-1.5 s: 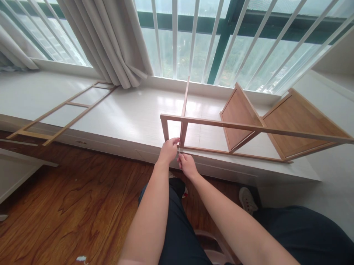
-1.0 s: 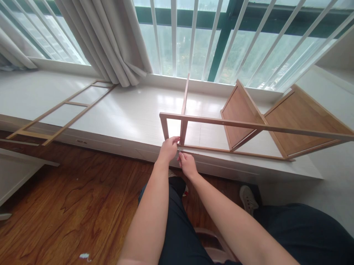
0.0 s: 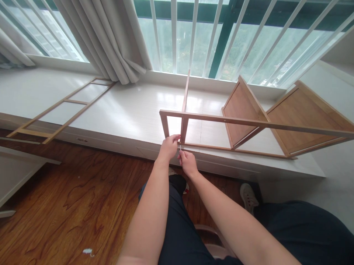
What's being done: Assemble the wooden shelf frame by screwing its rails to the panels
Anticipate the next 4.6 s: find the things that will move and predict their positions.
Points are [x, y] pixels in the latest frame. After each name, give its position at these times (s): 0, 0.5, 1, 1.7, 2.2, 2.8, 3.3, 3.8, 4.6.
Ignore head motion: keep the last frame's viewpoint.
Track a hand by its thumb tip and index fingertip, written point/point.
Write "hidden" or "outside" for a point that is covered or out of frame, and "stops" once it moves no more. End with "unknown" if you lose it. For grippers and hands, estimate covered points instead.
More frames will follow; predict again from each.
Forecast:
wooden shelf assembly with three panels: [241, 116] [241, 117] [241, 116] [239, 115] [223, 115] [236, 106] [214, 109] [245, 109] [245, 110]
small screwdriver: [180, 150] [178, 150] [178, 151] [197, 168] [325, 172] [290, 158] [290, 157] [308, 146] hidden
left hand: [176, 141]/[182, 136] [175, 140]/[180, 135] [174, 140]/[179, 135] [183, 137]/[179, 133] [176, 123]/[171, 124] [220, 132]/[209, 122] [202, 118]/[195, 116] unknown
right hand: [180, 150]/[179, 160] [178, 149]/[174, 158] [178, 148]/[176, 157] [196, 170]/[199, 180] [326, 163]/[313, 171] [297, 149]/[287, 158] [295, 153]/[283, 163] [312, 148]/[299, 155] [306, 154]/[297, 164]

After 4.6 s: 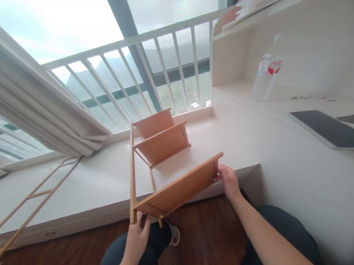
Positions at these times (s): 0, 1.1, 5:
left hand: [151, 215]/[150, 209] [142, 195]/[142, 192] unknown
right hand: [218, 164]/[220, 174] [210, 170]/[210, 182] unknown

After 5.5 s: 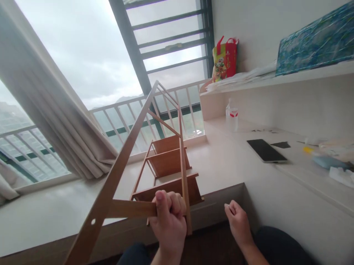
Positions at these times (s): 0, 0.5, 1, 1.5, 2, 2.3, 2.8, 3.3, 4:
ladder-like wooden side frame: [155, 144] [203, 152] [197, 158] [195, 158] [191, 161] [192, 162] [192, 164] [190, 161] [190, 159]
left hand: [161, 192]/[168, 217] [218, 183]/[222, 198] [212, 177]/[215, 186] unknown
right hand: [224, 203]/[234, 215] [232, 176]/[230, 180] [214, 176]/[210, 179] [204, 183]/[201, 180] [201, 185]/[198, 183] [202, 187]/[200, 186] [200, 187]/[199, 186] [198, 187]/[198, 186] [201, 188]/[198, 185]

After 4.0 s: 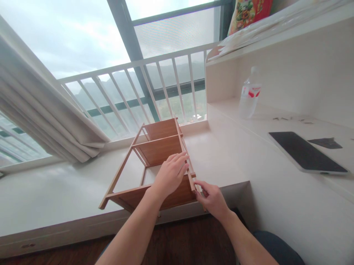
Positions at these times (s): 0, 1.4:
ladder-like wooden side frame: [185, 153] [192, 157]
left hand: [187, 164]/[190, 157] [179, 179]/[183, 180]

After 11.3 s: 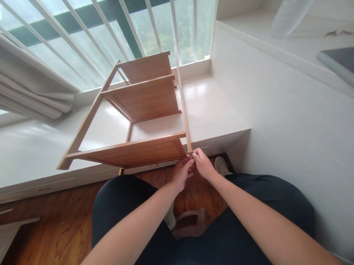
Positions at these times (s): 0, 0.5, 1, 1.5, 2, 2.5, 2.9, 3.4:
small screwdriver: hidden [198, 152] [198, 160] [196, 157] stops
left hand: [196, 160]/[192, 160] [195, 158]/[192, 157] [196, 161]/[193, 160] [195, 157]/[192, 157] [194, 158]/[192, 158] [193, 156]/[191, 156] [193, 157]/[190, 156] [190, 156]/[189, 156]

